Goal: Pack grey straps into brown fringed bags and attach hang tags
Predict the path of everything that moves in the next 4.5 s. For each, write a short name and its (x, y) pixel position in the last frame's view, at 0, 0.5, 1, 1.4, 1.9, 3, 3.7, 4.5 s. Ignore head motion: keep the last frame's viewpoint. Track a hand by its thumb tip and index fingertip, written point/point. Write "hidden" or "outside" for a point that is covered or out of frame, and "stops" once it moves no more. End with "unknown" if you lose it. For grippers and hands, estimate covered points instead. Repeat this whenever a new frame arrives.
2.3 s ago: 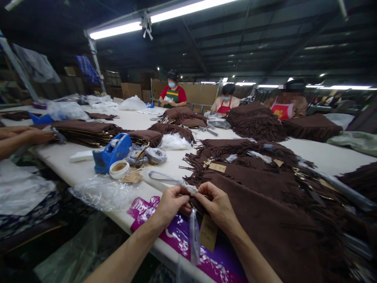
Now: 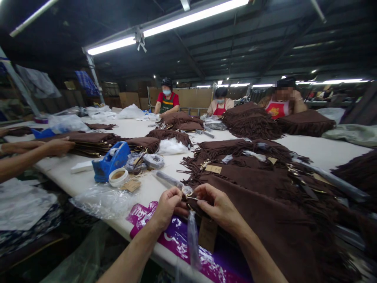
brown cardboard hang tag: (207, 233) (209, 235) (212, 236) (208, 234) (205, 233) (196, 224) (192, 218) (196, 209)
left hand: (184, 199)/(181, 198) (186, 199)/(184, 195) (187, 198)/(187, 196) (190, 199)/(185, 198) (189, 199)/(185, 202) (191, 197)/(191, 200) (184, 192)/(180, 197) (197, 202)/(191, 185)
right hand: (199, 201)/(193, 197) (194, 195)/(193, 201) (191, 195)/(192, 200) (190, 194)/(192, 199) (189, 196)/(191, 202) (192, 192)/(192, 199) (198, 191)/(196, 187) (193, 198)/(191, 184)

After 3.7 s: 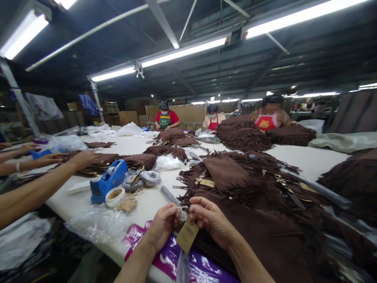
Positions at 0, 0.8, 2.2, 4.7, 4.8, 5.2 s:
brown cardboard hang tag: (187, 235) (192, 227) (155, 197) (170, 225) stops
left hand: (180, 208)/(176, 215) (192, 218)/(187, 201) (155, 202)/(156, 207) (124, 217)/(130, 220) (125, 216)/(131, 220) (144, 200)/(150, 205)
right hand: (192, 207)/(190, 203) (189, 215)/(186, 200) (190, 231)/(184, 223) unknown

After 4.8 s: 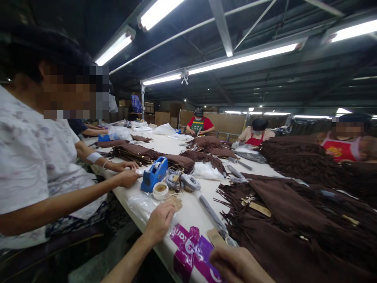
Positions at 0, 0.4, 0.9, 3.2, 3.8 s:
brown fringed bag with gold zipper: (282, 250) (282, 250) (282, 250) (304, 273) outside
left hand: (175, 211)/(178, 216) (192, 202)/(196, 209) (196, 212)/(203, 212) outside (311, 256)/(301, 266)
right hand: (207, 254)/(205, 266) (205, 221)/(199, 220) (201, 219)/(199, 225) unknown

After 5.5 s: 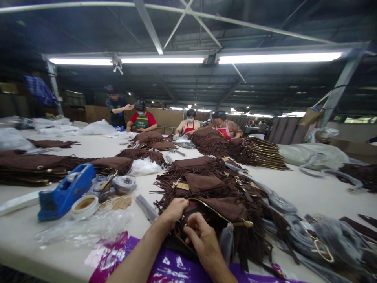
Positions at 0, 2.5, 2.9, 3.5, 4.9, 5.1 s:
brown fringed bag with gold zipper: (213, 219) hidden hidden (226, 223) (232, 231) (227, 228)
coiled grey strap with gold clasps: hidden (179, 194) (184, 196) (190, 220) (187, 227) (187, 221)
left hand: (192, 201)/(188, 209) (188, 185)/(179, 188) (184, 199)/(189, 191) (195, 221)/(204, 213) (199, 224)/(203, 229) (194, 211)/(196, 217)

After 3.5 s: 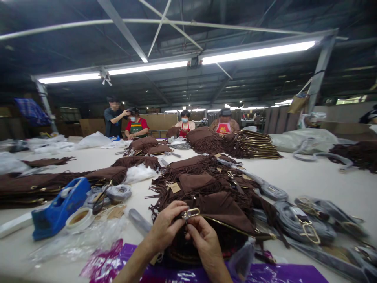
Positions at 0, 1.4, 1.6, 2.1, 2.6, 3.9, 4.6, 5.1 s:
brown fringed bag with gold zipper: (213, 219) (220, 225) (216, 224) (215, 221) (216, 224) hidden (209, 222) (212, 224)
coiled grey strap with gold clasps: (180, 220) (176, 227) (176, 221) (168, 227) (171, 227) hidden (167, 223) (167, 223)
left hand: (184, 220)/(193, 211) (188, 223)/(191, 227) (182, 211)/(184, 216) (189, 214)/(191, 221) (192, 235)/(194, 245) unknown
right hand: (186, 224)/(185, 225) (192, 225)/(194, 225) (191, 228)/(192, 228) (200, 238)/(199, 225) (207, 240)/(209, 231) unknown

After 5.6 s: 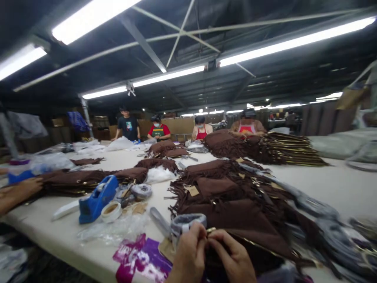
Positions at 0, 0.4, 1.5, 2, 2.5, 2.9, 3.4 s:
brown fringed bag with gold zipper: (239, 234) (239, 236) (228, 228) (225, 235) (228, 238) (226, 239) (220, 247)
brown cardboard hang tag: (167, 250) (167, 250) (167, 250) (167, 250) (166, 255) (165, 259) (164, 264)
coiled grey strap with gold clasps: (188, 226) (190, 227) (214, 246) (226, 260) (241, 278) (232, 263) hidden
left hand: (207, 243)/(209, 248) (205, 241)/(208, 249) (201, 269)/(215, 266) (199, 267)/(206, 263) (200, 242)/(206, 244) (194, 238)/(200, 240) (202, 279)/(214, 270)
right hand: (210, 245)/(209, 250) (212, 242)/(212, 252) (224, 257)/(219, 246) unknown

